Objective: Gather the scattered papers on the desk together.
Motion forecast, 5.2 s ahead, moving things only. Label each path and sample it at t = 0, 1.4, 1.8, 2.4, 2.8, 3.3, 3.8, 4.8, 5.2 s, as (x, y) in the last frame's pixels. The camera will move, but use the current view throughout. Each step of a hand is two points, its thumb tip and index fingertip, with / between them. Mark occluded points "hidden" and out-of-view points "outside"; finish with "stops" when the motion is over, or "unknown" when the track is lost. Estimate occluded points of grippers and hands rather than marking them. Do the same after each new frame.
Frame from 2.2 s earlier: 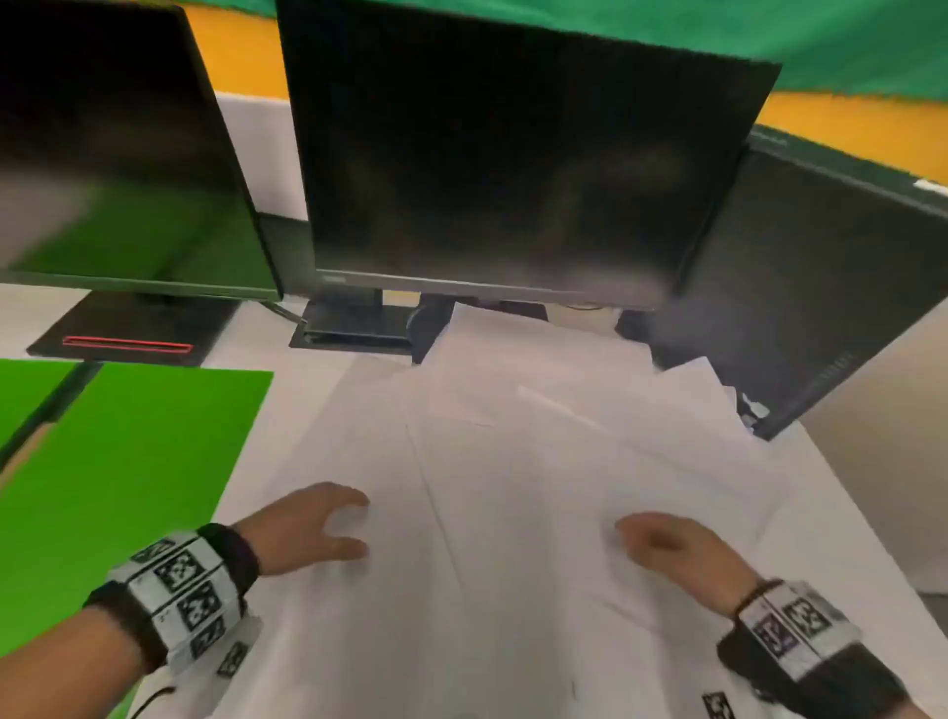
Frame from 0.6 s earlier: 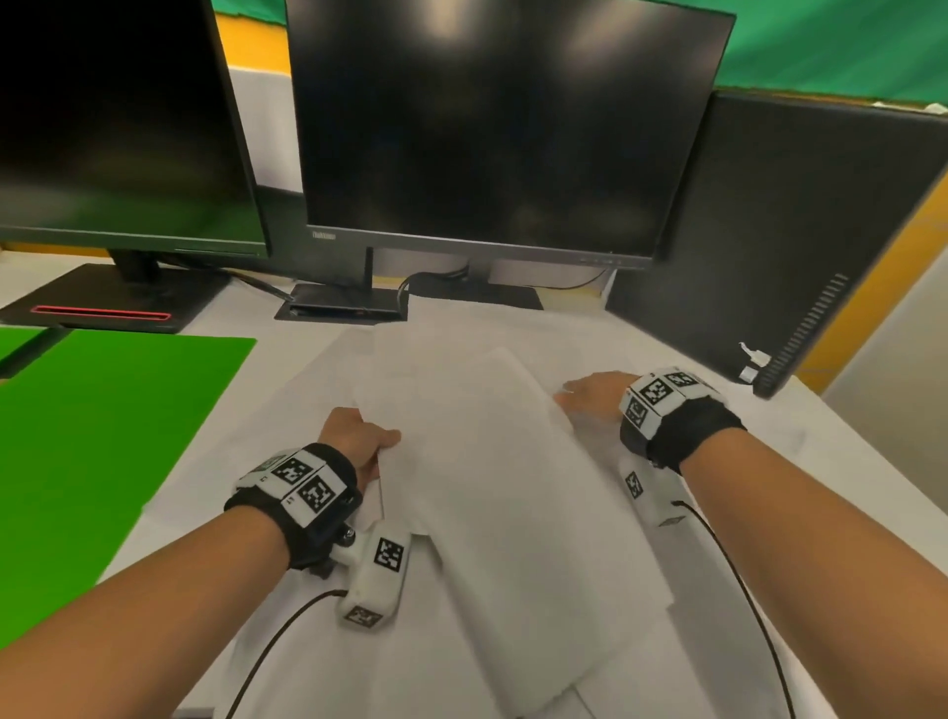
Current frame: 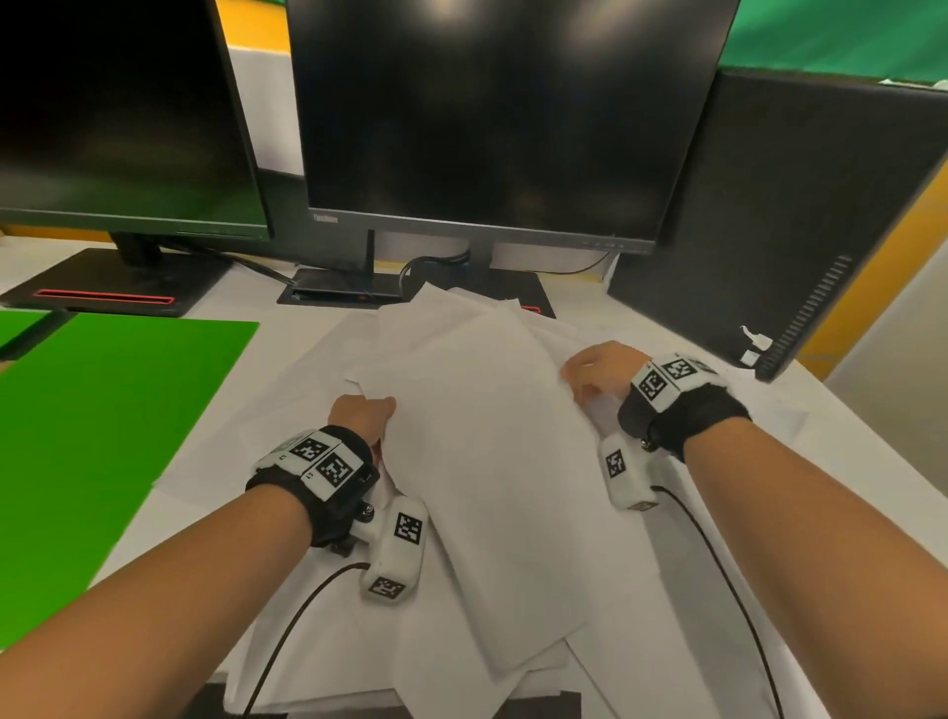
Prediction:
stack of white paper sheets: (489, 452) (483, 474) (478, 464) (492, 463) (496, 467) (488, 474) (487, 456) stops
left hand: (399, 405)/(395, 411) (332, 418)/(296, 406) (318, 403)/(290, 397) (334, 417)/(306, 406) (350, 418)/(317, 404) (326, 428)/(291, 412) (335, 432)/(298, 417) (353, 431)/(324, 416) (354, 425)/(324, 408)
right hand: (560, 377)/(568, 374) (608, 439)/(617, 402) (590, 432)/(606, 441) (630, 482)/(663, 450) (649, 467)/(692, 430) (663, 453)/(671, 420) (634, 396)/(701, 415) (671, 391)/(769, 345) (636, 393)/(671, 385)

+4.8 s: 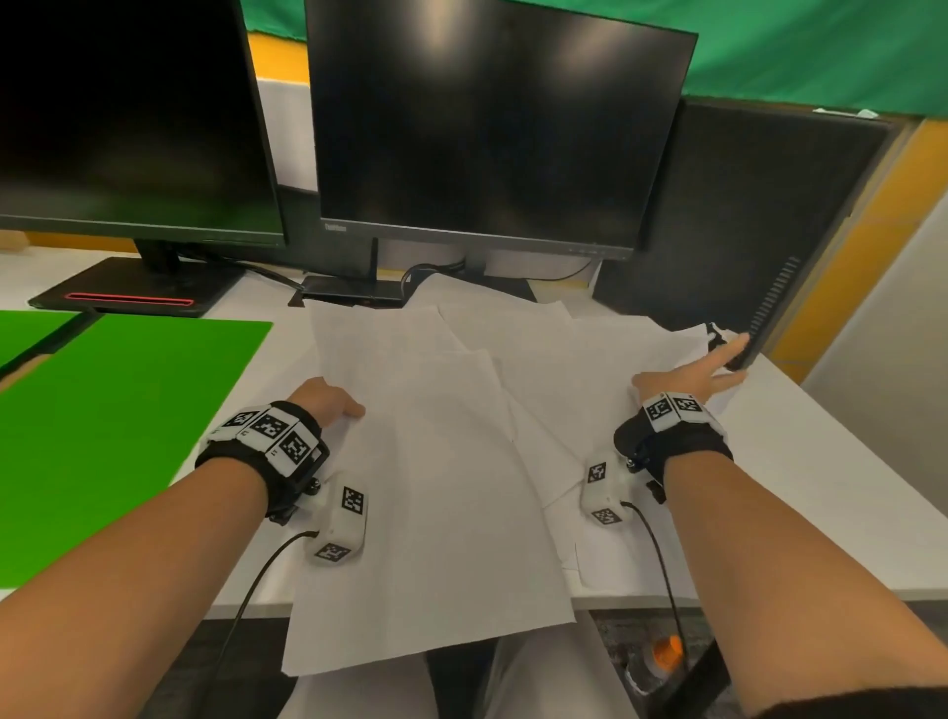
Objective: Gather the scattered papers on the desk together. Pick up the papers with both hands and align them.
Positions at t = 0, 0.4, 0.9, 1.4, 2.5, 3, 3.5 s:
stack of white paper sheets: (481, 445) (483, 441) (486, 422) (479, 416) (482, 335) (473, 358) (494, 366)
left hand: (362, 414)/(335, 403) (363, 409)/(334, 398) (369, 379)/(359, 361) (340, 380)/(320, 364) (390, 266)/(376, 259) (392, 286)/(377, 254) (412, 288)/(407, 273)
right hand: (646, 375)/(729, 334) (615, 378)/(647, 372) (666, 329)/(677, 309) (641, 386)/(674, 381) (606, 320)/(598, 330) (590, 311)/(572, 305) (602, 297)/(583, 289)

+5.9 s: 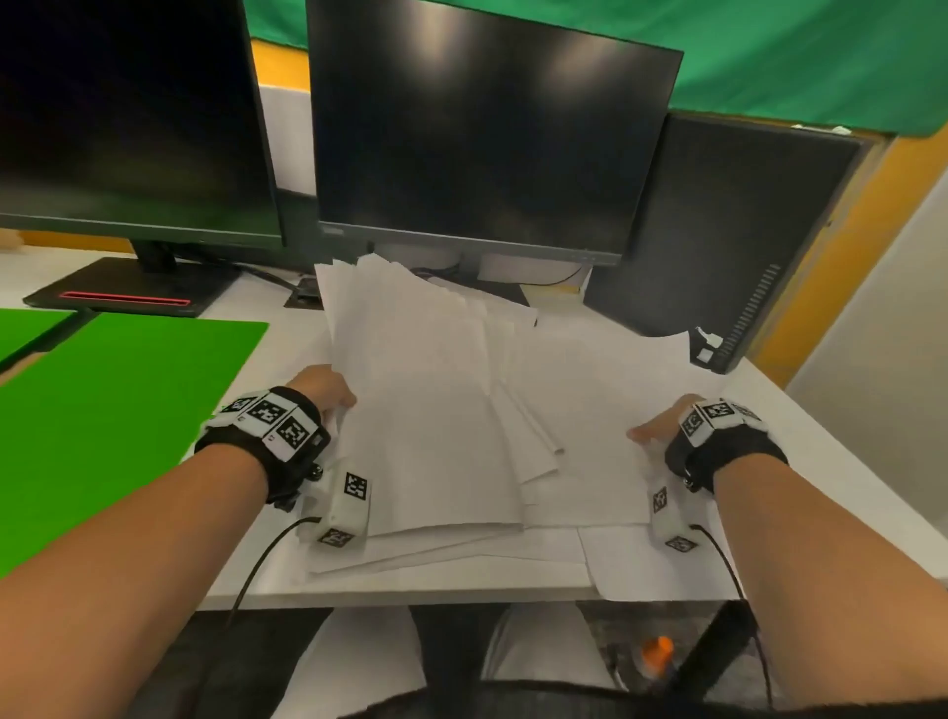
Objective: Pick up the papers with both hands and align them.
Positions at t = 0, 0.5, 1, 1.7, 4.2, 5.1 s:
stack of white paper sheets: (467, 408) (486, 425) (492, 415) (472, 318) (461, 295) (486, 338)
left hand: (348, 401)/(335, 386) (369, 420)/(356, 407) (364, 422)/(349, 406) (385, 334)/(385, 326) (376, 274)/(370, 258) (387, 347)/(389, 326)

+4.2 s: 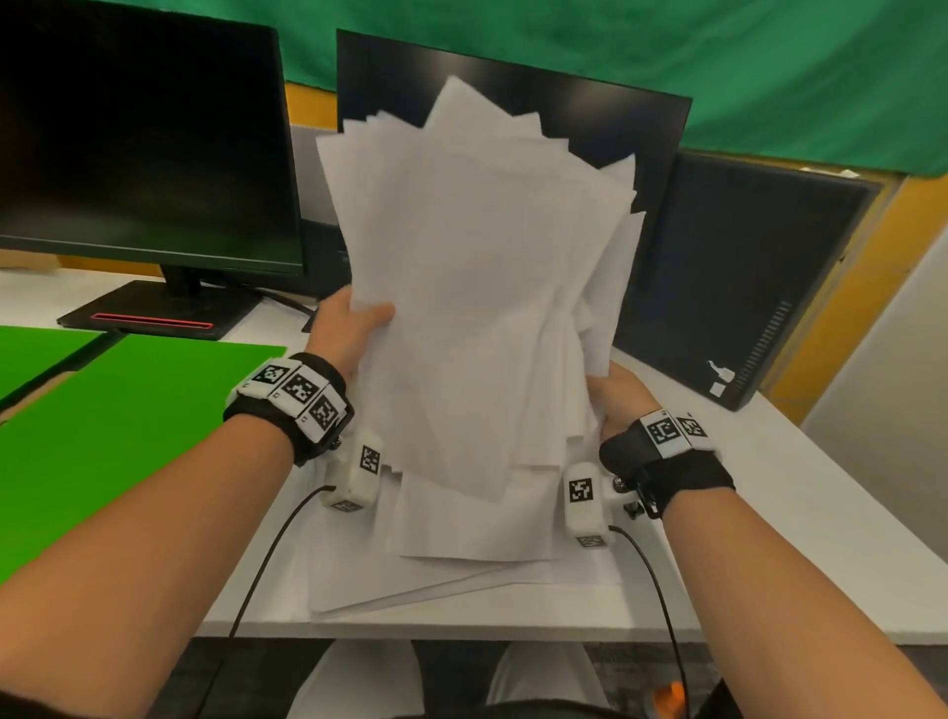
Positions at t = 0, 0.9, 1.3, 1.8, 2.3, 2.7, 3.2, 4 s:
stack of white paper sheets: (474, 326) (497, 369) (512, 347) (506, 293) (508, 308) (518, 265) (513, 282) (508, 266)
left hand: (392, 305)/(387, 289) (400, 375)/(403, 355) (422, 330)/(418, 319) (409, 295)/(406, 288) (430, 323)/(419, 295) (451, 284)/(430, 243) (448, 256)/(432, 234) (438, 280)/(409, 232)
right hand: (572, 374)/(569, 368) (578, 375)/(576, 362) (607, 353)/(610, 342) (619, 362)/(576, 289) (567, 330)/(579, 310) (570, 295)/(591, 257) (586, 246)/(608, 225) (594, 193)/(727, 106)

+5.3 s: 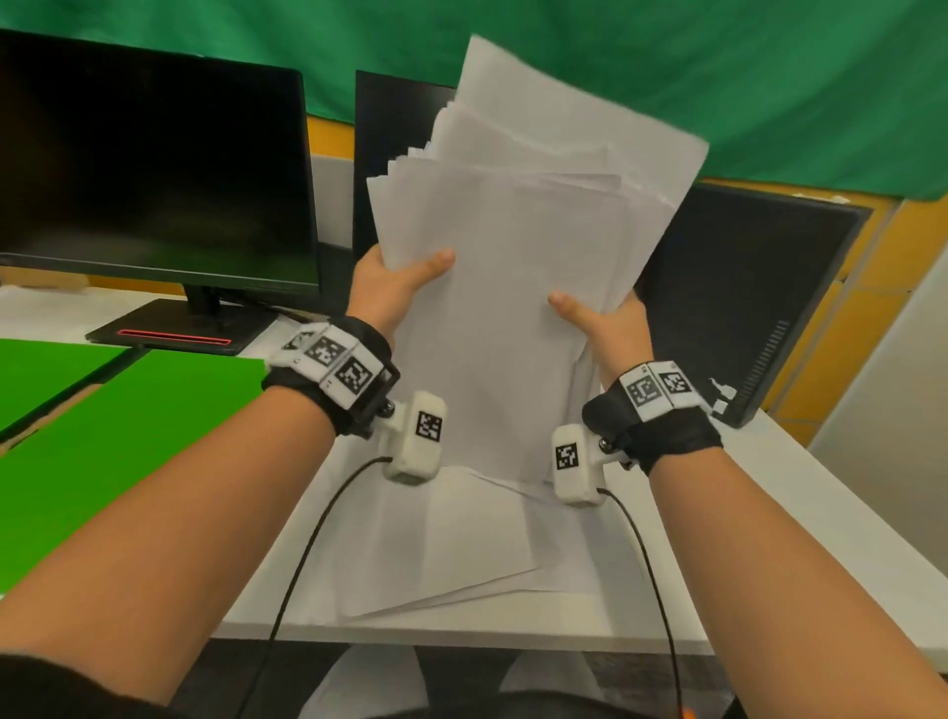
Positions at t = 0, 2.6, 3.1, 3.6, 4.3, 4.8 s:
stack of white paper sheets: (504, 282) (420, 447) (452, 458) (456, 455) (475, 427) (480, 406)
left hand: (450, 250)/(422, 236) (345, 449)/(330, 455) (327, 445)/(315, 449) (345, 453)/(325, 451) (338, 432)/(318, 427) (353, 433)/(336, 424)
right hand: (552, 297)/(583, 267) (518, 470)/(522, 460) unknown

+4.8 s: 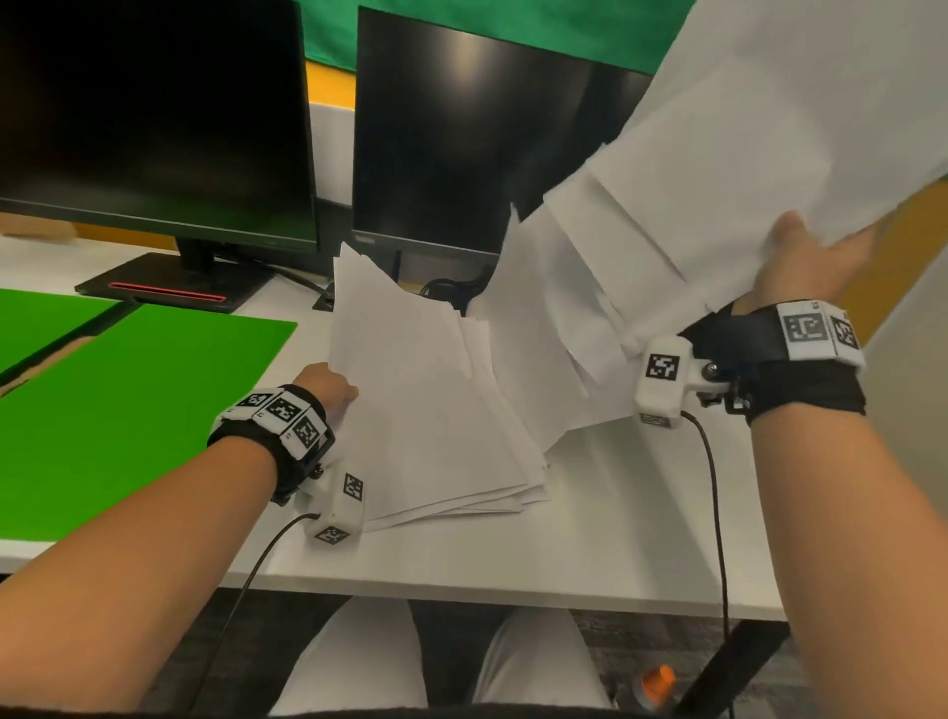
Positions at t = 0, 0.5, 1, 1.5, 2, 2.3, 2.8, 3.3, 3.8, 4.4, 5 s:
stack of white paper sheets: (481, 371) (521, 334) (452, 414) (450, 415) (450, 368) (461, 371) (478, 415) (475, 430) (481, 364) (510, 239) (491, 263)
left hand: (352, 393)/(335, 384) (371, 387)/(352, 386) (392, 413)/(385, 407) (364, 428)/(364, 413) (372, 379)/(379, 348) (368, 375)/(372, 375) (413, 406)/(404, 389) (421, 408)/(406, 397) (405, 372)/(401, 330) (415, 281)/(398, 242) (437, 289)/(407, 252)

